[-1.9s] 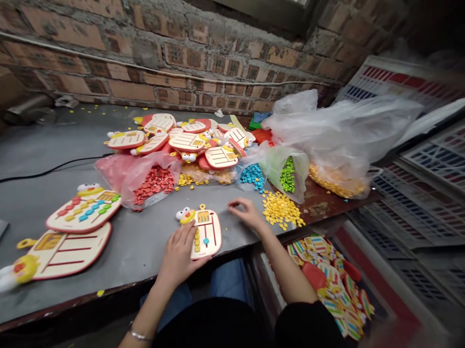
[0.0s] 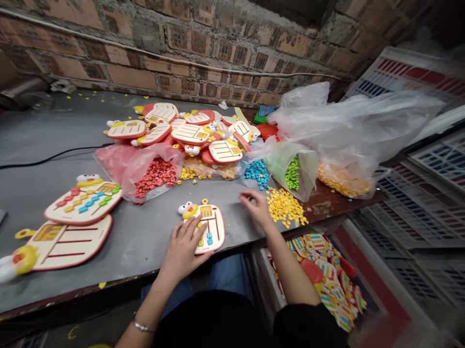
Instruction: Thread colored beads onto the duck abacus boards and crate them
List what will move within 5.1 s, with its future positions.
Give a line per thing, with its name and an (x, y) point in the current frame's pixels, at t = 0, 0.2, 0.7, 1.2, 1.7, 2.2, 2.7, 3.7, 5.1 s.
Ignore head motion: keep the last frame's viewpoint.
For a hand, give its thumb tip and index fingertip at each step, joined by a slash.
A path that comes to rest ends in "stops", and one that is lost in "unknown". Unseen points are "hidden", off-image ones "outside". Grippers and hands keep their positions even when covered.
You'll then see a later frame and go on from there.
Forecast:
blue bead: hidden hidden (214, 208) (206, 217) (211, 234) stops
blue bead: hidden hidden hidden hidden hidden hidden (246, 191) (216, 212) (211, 228)
left hand: (209, 247)/(207, 225) (209, 248)/(209, 230) (210, 249)/(210, 232) (208, 251)/(207, 226) (210, 253)/(209, 226) stops
right hand: (239, 200)/(236, 196) (262, 189)/(257, 189) (214, 210)/(212, 213) (213, 222)/(207, 216) (243, 203)/(237, 199) (260, 185)/(256, 184) (246, 194)/(242, 191) (220, 214)/(212, 214) (243, 206)/(239, 204)

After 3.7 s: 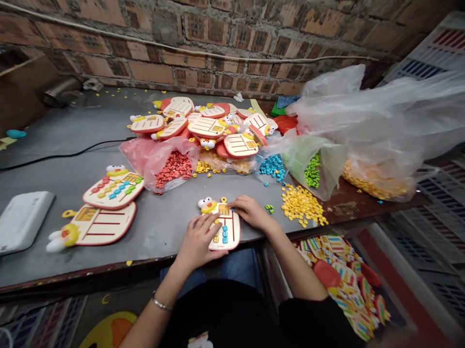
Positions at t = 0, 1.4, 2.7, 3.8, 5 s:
blue bead: (230, 206) (224, 220) stops
green bead: hidden (258, 199) (234, 233) stops
green bead: hidden hidden (231, 204) (233, 228) (233, 228)
right hand: (233, 208)/(226, 207) (257, 202)/(253, 200) (233, 206)/(228, 207) (275, 215)/(270, 212) (315, 184)/(311, 179)

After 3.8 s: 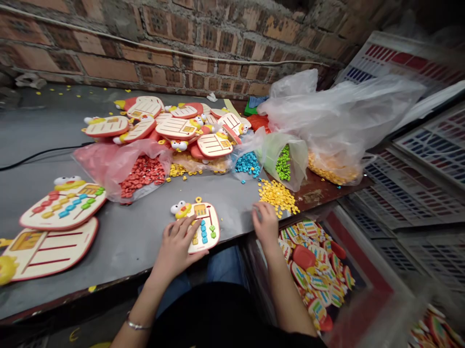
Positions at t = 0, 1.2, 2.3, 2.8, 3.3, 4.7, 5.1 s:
handful of green beads: hidden hidden hidden (289, 163) (244, 196) (239, 196) (243, 199)
right hand: (251, 211)/(247, 208) (284, 177)/(281, 173) unknown

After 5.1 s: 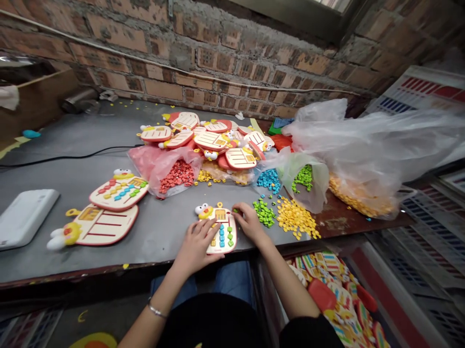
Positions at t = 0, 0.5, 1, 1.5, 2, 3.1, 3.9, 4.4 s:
green bead: (235, 211) (228, 214) (230, 227) stops
right hand: (233, 212)/(232, 211) (228, 214)/(225, 215) (277, 205)/(272, 204) (274, 203)/(271, 203) (245, 229)/(240, 229) (230, 212)/(229, 217) (227, 219)/(227, 210) (224, 206)/(225, 214)

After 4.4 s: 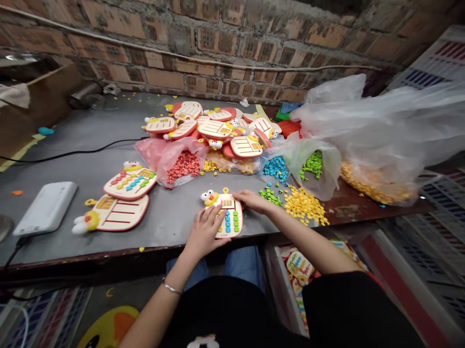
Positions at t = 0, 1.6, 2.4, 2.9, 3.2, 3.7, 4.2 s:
duck abacus board: (227, 215) (313, 272) hidden hidden hidden hidden hidden
duck abacus board: (246, 146) (246, 146) (242, 191) (223, 212) stops
left hand: (228, 236)/(226, 211) (220, 228)/(222, 212) (214, 226)/(212, 210) (216, 221)/(210, 205) (208, 217)/(209, 205) (226, 226)/(214, 208) (221, 230)/(207, 201)
right hand: (230, 194)/(232, 202) (350, 239)/(349, 231) (256, 184)/(251, 182) (205, 180)/(201, 177) (196, 170)/(194, 171) (225, 191)/(224, 192) (229, 200)/(225, 197)

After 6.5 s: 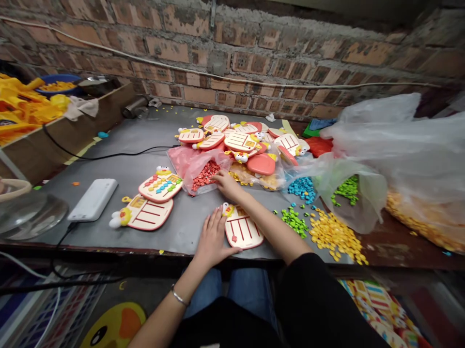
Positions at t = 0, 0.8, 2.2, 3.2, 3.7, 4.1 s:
red bead: (214, 177) (251, 210) (233, 234) stops
red bead: hidden hidden (215, 173) (248, 206) (249, 207) (249, 216)
right hand: (215, 182)/(211, 182) (253, 213)/(250, 216) (215, 179)/(213, 180) (250, 209)/(247, 210) (249, 210)/(246, 212) (248, 218)/(248, 215)

